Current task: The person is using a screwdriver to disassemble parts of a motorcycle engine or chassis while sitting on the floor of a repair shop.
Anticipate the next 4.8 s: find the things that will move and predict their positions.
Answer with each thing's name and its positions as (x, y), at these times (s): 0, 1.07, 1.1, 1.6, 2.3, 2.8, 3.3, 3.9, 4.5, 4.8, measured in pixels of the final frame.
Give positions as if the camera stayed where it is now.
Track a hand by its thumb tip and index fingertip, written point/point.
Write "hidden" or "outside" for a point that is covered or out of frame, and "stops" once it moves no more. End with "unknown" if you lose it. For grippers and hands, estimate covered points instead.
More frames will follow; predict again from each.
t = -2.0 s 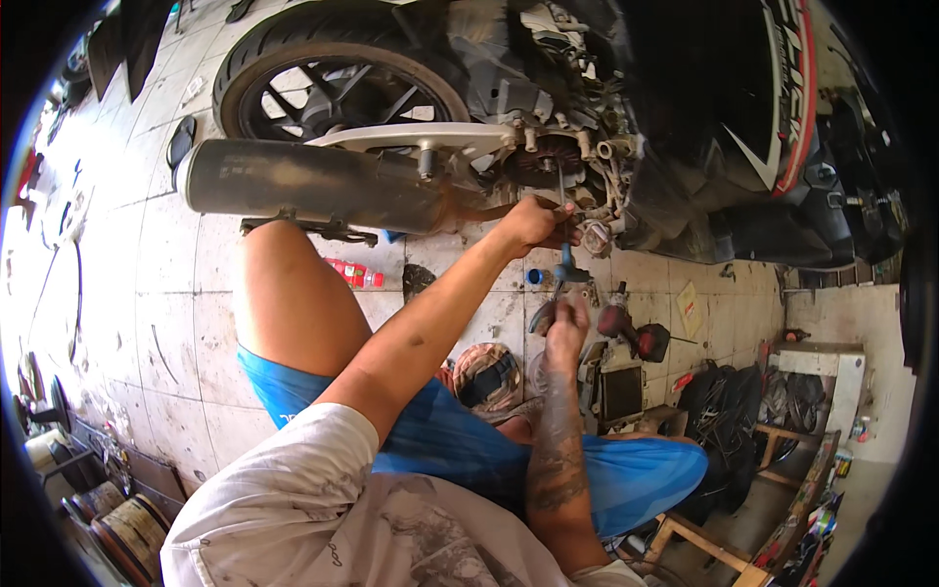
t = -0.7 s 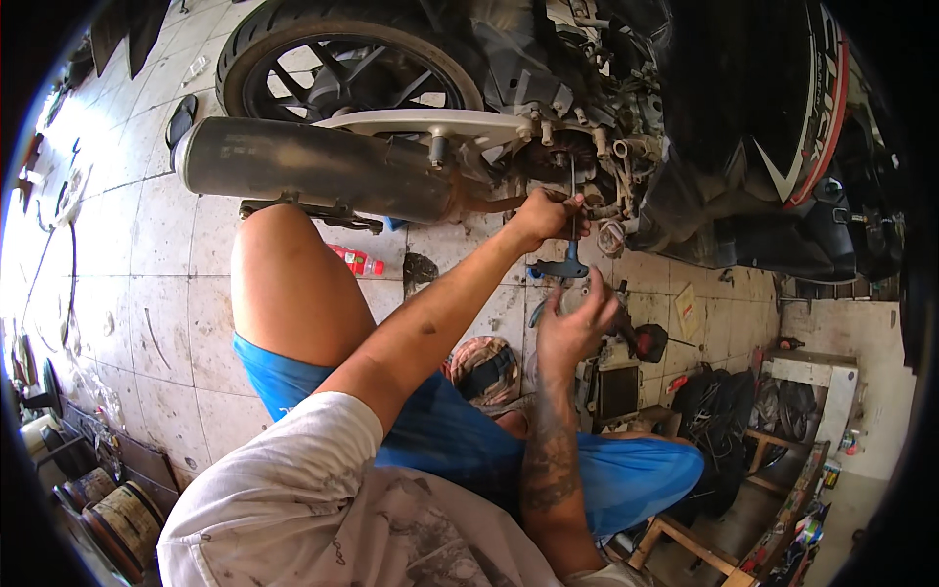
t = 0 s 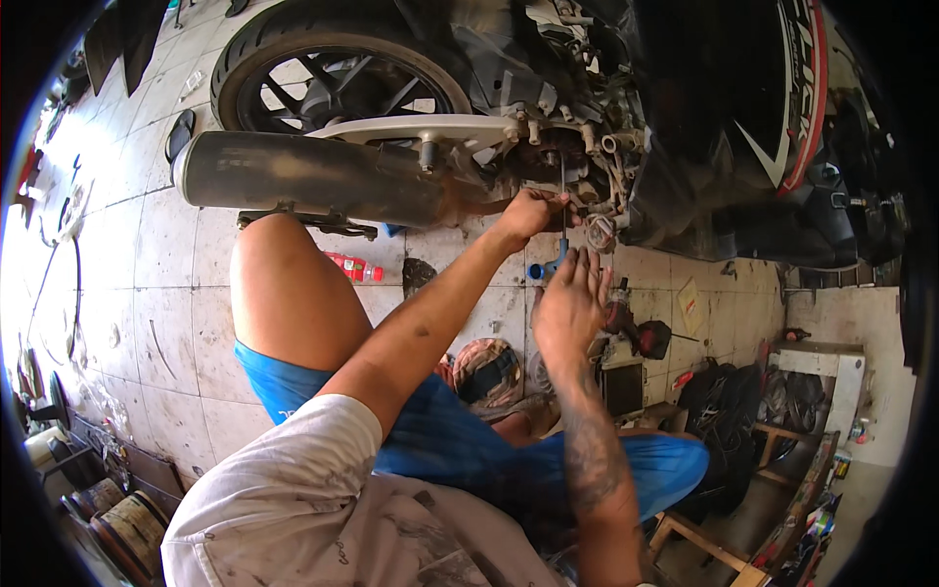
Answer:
blue and black T-handle screwdriver: (565, 247) (565, 248) (564, 252) (572, 248) (563, 228) (561, 243) (548, 252) (535, 239) (537, 243) (544, 242)
left hand: (567, 196)/(575, 209) (564, 202)/(583, 212) (559, 196)/(579, 206) (557, 171)/(561, 171) (548, 222)/(582, 231) (565, 231)/(570, 238) (543, 167)/(547, 170) (537, 163)/(543, 175) (544, 214)/(548, 226) (544, 213)/(552, 222)
right hand: (561, 271)/(579, 257) (556, 266)/(568, 251) (556, 268)/(568, 260) (565, 265)/(579, 259) (565, 266)/(569, 236) (540, 259)/(549, 234) (547, 269)/(557, 226) (534, 251)/(540, 223) (495, 286)/(502, 270) (527, 262)/(556, 262)

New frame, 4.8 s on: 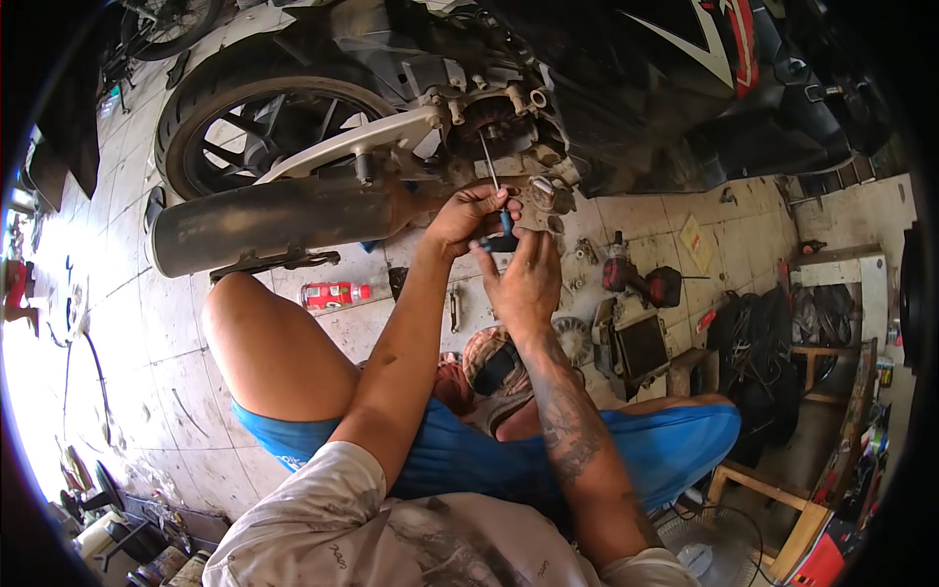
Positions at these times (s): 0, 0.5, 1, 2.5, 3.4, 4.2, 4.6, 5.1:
blue and black T-handle screwdriver: (505, 219) (507, 218) (499, 200) (532, 209) (520, 214) (510, 210) (492, 238) (613, 407)
left hand: (500, 188)/(511, 195) (493, 185)/(509, 192) (463, 201)/(521, 201) (507, 141)/(518, 146) (495, 172)/(525, 171) (506, 174)/(531, 179) (490, 197)/(506, 200) (517, 290)/(520, 283)
right hand: (490, 244)/(520, 236) (471, 297)/(481, 272) (497, 239)/(506, 236) (522, 232)/(532, 232) (512, 242)/(517, 240) (505, 239)/(511, 237) (490, 234)/(499, 234) (618, 406)/(626, 399)

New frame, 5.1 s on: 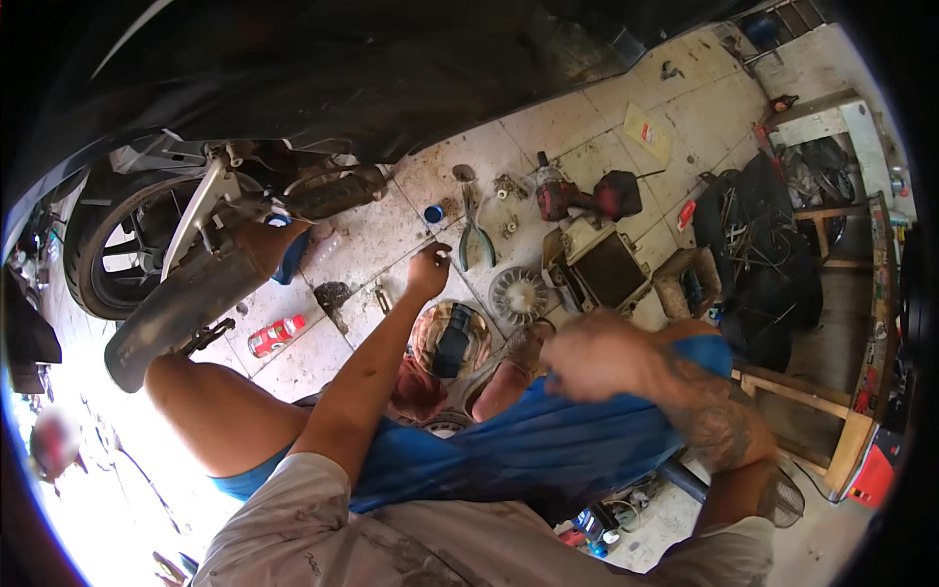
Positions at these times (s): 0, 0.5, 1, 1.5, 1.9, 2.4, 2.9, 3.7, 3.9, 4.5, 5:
blue and black T-handle screwdriver: (553, 382) (625, 280) (634, 272) (612, 262) (500, 261) (451, 248) (386, 221) (355, 215) (365, 221) (364, 216) (371, 211)
left hand: (447, 258)/(449, 249) (435, 283)/(433, 272) (501, 237)/(499, 231) (506, 245)/(505, 238) (404, 207)/(415, 202) (349, 195)/(359, 181) (320, 173)/(331, 163) (343, 191)/(365, 188) (344, 186)/(363, 188) (347, 176)/(354, 172) (344, 170)/(352, 168)
right hand: (556, 380)/(570, 366) (618, 291)/(629, 278) (633, 286)/(636, 260) (612, 270)/(608, 250) (516, 277)/(492, 247) (442, 270)/(428, 240) (379, 236)/(378, 214) (352, 213)/(346, 213) (336, 265)/(323, 283) (359, 288)/(350, 261) (388, 245)/(395, 214)

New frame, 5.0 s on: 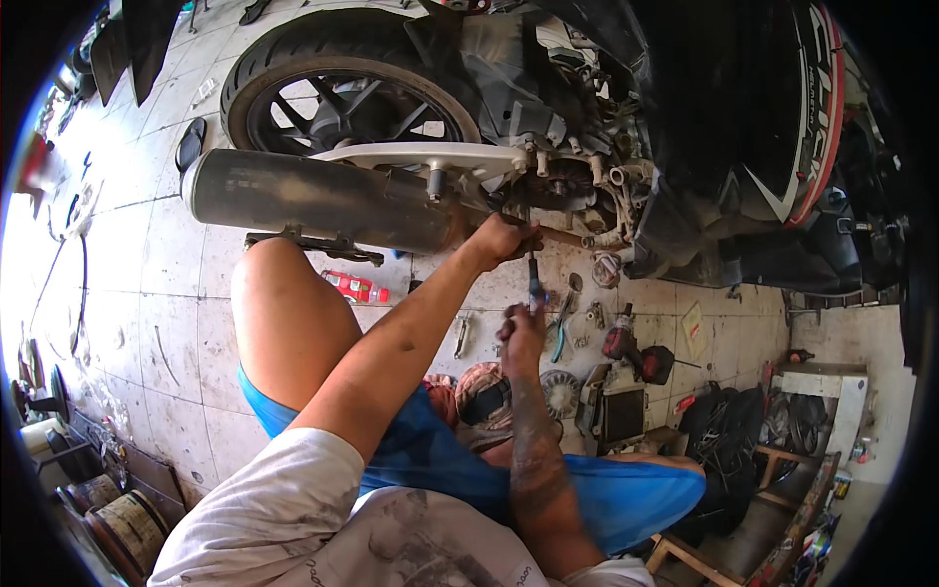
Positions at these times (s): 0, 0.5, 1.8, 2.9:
right hand: (536, 305)/(547, 285) (527, 302)/(551, 288) (504, 297)/(531, 286) (499, 304)/(505, 276)

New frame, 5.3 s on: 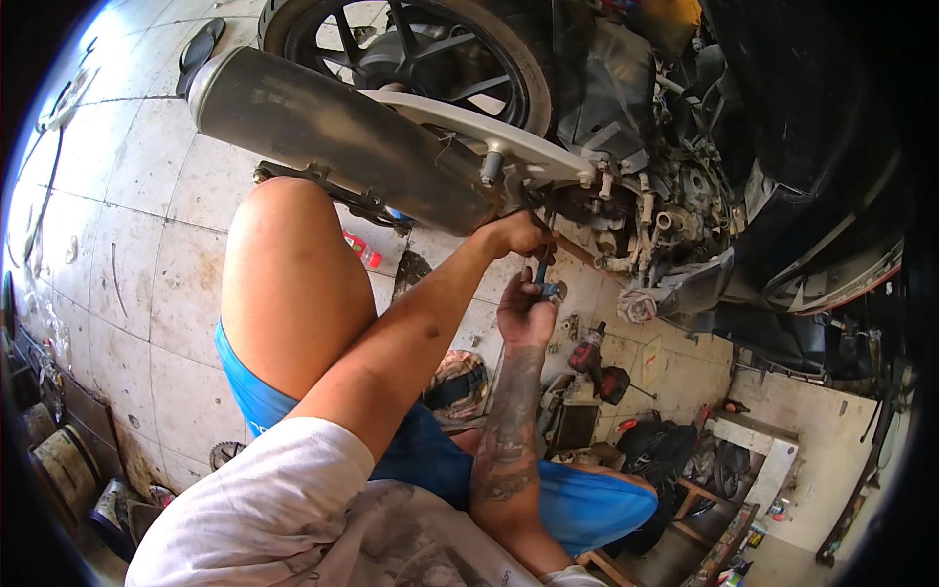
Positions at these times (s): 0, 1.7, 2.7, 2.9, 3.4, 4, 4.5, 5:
blue and black T-handle screwdriver: (541, 269) (536, 261) (534, 262) (529, 254) hidden hidden hidden (499, 394)
left hand: (560, 234)/(556, 249) (510, 244)/(532, 256) (519, 254)/(535, 259) (524, 249)/(534, 260) (446, 394)/(437, 382) (494, 375)/(494, 354) (512, 314)/(513, 293) (489, 313)/(490, 287)
right hand: (545, 284)/(534, 272) (516, 284)/(523, 277) (511, 275)/(518, 274) (518, 272)/(516, 273) (537, 380)/(548, 373) (522, 384)/(534, 379) (531, 373)/(538, 376) (525, 361)/(530, 366)

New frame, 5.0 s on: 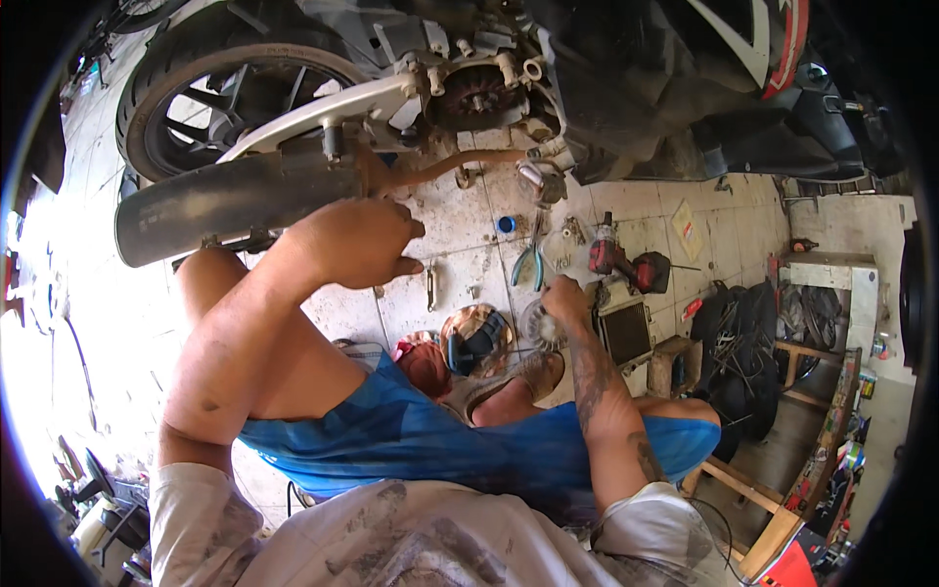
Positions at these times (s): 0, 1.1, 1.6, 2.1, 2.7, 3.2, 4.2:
blue and black T-handle screwdriver: (534, 332) (535, 297) (533, 205) (529, 201) (509, 206) (493, 199) (513, 203)
left hand: (409, 269)/(408, 242) (477, 226)/(449, 246) (506, 121)/(510, 113) (508, 107)/(513, 109) (486, 109)/(493, 108) (475, 105)/(484, 107) (498, 121)/(506, 110)
right hand: (545, 288)/(555, 290) (522, 311)/(536, 294) (523, 214)/(530, 191) (514, 202)/(531, 178) (500, 209)/(508, 184) (496, 214)/(500, 173) (508, 215)/(514, 181)

